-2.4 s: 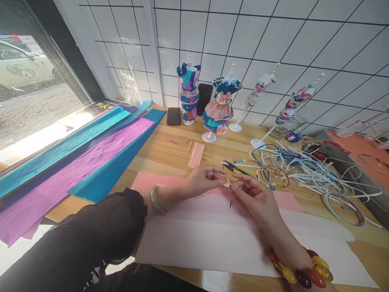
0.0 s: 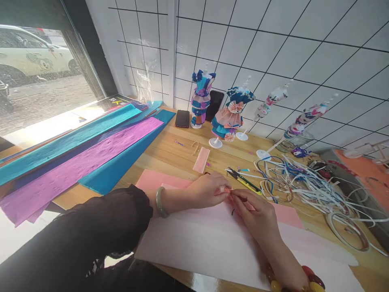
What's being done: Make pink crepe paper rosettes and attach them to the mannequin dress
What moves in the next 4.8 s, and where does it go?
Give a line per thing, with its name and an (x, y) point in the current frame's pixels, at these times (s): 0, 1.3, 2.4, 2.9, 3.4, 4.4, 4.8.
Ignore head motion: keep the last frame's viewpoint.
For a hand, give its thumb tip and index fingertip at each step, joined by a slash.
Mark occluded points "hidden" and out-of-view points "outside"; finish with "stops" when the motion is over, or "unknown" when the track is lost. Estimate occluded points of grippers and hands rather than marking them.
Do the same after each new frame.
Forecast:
small pleated pink crepe paper piece: (227, 191) (230, 190) (231, 193) (230, 192) (229, 192) (220, 166) (232, 197)
left hand: (229, 195)/(233, 192) (230, 194)/(232, 194) (228, 195)/(232, 194) (229, 195)/(233, 194) (228, 194)/(230, 196) (219, 168)/(216, 170) (227, 204)/(228, 207)
right hand: (235, 198)/(231, 196) (235, 196)/(236, 181) (233, 196)/(234, 181) (234, 197)/(235, 182) (235, 197)/(235, 182) (301, 183)/(306, 177) (282, 184)/(282, 177)

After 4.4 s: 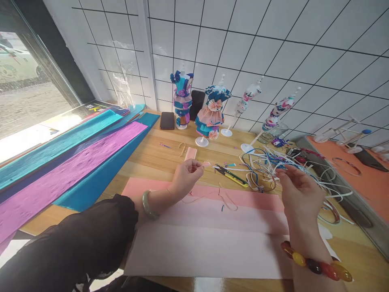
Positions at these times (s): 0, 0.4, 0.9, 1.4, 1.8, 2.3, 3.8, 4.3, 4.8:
small pleated pink crepe paper piece: (206, 165) (220, 194) (221, 194) (222, 190) (215, 168) (211, 166) (213, 169) (214, 169) (217, 173)
thin roll of double-sided tape: (258, 182) (258, 182) (253, 181) (254, 180) (228, 176) (224, 173) (212, 185) hidden hidden
left hand: (205, 167)/(203, 169) (216, 202)/(217, 205) (216, 200)/(217, 202) (217, 192)/(217, 193) (212, 174)/(212, 174) (212, 164)/(209, 169) (211, 170)/(209, 172) (211, 171)/(209, 172) (214, 177)/(212, 178)
right hand: (280, 172)/(284, 166) (264, 175)/(264, 168) (256, 184)/(255, 185) (258, 177)/(256, 176) (239, 184)/(236, 180) (230, 189)/(228, 187) (218, 192)/(216, 186) (225, 191)/(224, 190) (231, 188)/(228, 186)

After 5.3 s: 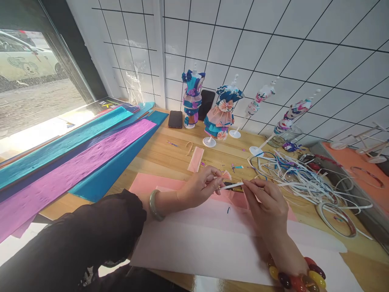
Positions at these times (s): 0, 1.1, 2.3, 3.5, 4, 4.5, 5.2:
small pleated pink crepe paper piece: (226, 176) (231, 188) (235, 182) (233, 179) (227, 169) (229, 170) (232, 172)
short white tape strip: (233, 186) (241, 186) (233, 191) (232, 185) (230, 186) (235, 183) (235, 186)
left hand: (222, 180)/(220, 180) (223, 191)/(227, 191) (234, 184)/(229, 189) (227, 180)/(225, 183) (226, 170)/(221, 175) (224, 172)/(223, 176) (232, 172)/(226, 176)
right hand: (246, 189)/(242, 181) (249, 189)/(245, 179) (245, 195)/(236, 186) (239, 192)/(234, 182) (246, 192)/(240, 180) (247, 190)/(242, 179) (252, 190)/(246, 180)

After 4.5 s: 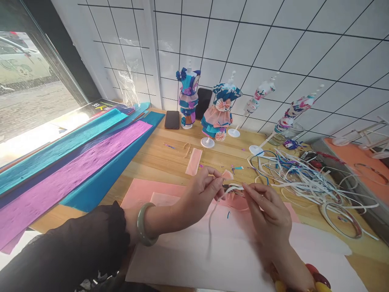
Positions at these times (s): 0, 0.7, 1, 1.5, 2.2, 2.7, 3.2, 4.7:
small pleated pink crepe paper piece: (227, 175) (230, 177) (232, 178) (230, 182) (227, 180) (232, 186) (236, 195) (230, 188)
short white tape strip: (234, 189) (235, 192) (232, 192) (231, 192) (231, 193) (228, 198) (224, 209) (224, 200)
left hand: (223, 178)/(221, 182) (231, 178)/(225, 182) (230, 179)/(225, 182) (226, 183)/(223, 186) (223, 183)/(221, 184) (228, 189)/(224, 189) (230, 197)/(228, 197) (231, 188)/(225, 191)
right hand: (247, 195)/(242, 185) (252, 195)/(246, 185) (249, 195)/(242, 184) (242, 192)/(240, 181) (243, 190)/(252, 169) (239, 207)/(235, 195) (232, 208)/(231, 201) (237, 200)/(236, 194)

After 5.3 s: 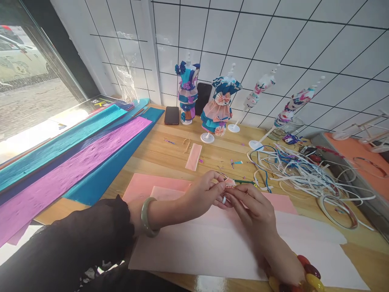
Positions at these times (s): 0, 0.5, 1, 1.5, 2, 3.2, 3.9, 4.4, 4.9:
small pleated pink crepe paper piece: (230, 183) (231, 185) (229, 182) (227, 177) (227, 177) (229, 187) (229, 194) stops
left hand: (231, 183)/(224, 186) (230, 185)/(227, 189) (228, 181)/(224, 184) (225, 178)/(223, 180) (224, 177)/(222, 180) (227, 187)/(225, 188) (229, 193)/(227, 196) stops
right hand: (231, 198)/(223, 191) (229, 195)/(223, 193) (235, 188)/(226, 191) (232, 190)/(228, 188) (233, 188)/(229, 184) (231, 197)/(225, 193) (229, 198)/(230, 184) (231, 197)/(228, 188) (230, 196)/(230, 193)

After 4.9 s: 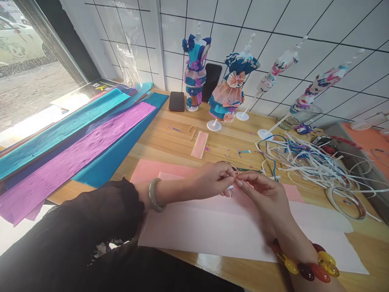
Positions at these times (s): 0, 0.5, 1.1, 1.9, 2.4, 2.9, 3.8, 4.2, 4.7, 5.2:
small pleated pink crepe paper piece: (236, 181) (236, 181) (234, 181) (234, 182) (239, 184) (238, 186) (239, 175) (237, 171) (237, 170) (240, 173)
short white tape strip: (230, 187) (230, 189) (231, 190) (231, 190) (231, 191) (232, 192) (231, 183) (231, 180) (235, 183) (239, 185)
left hand: (239, 181)/(235, 184) (239, 180)/(236, 185) (235, 186)/(235, 183) (234, 186)/(234, 185) (236, 188)/(235, 185) (236, 189)/(236, 189) (243, 177)/(233, 176) (242, 174)/(234, 176) (240, 172)/(233, 177) (238, 177)/(236, 182)
right hand: (238, 183)/(237, 180) (238, 182)/(237, 181) (237, 182)/(237, 184) (237, 182)/(236, 186) (242, 178)/(236, 182) (239, 179)/(238, 191) (233, 185)/(231, 177) (236, 179)/(231, 174) (238, 179)/(231, 175) (239, 180)/(234, 187)

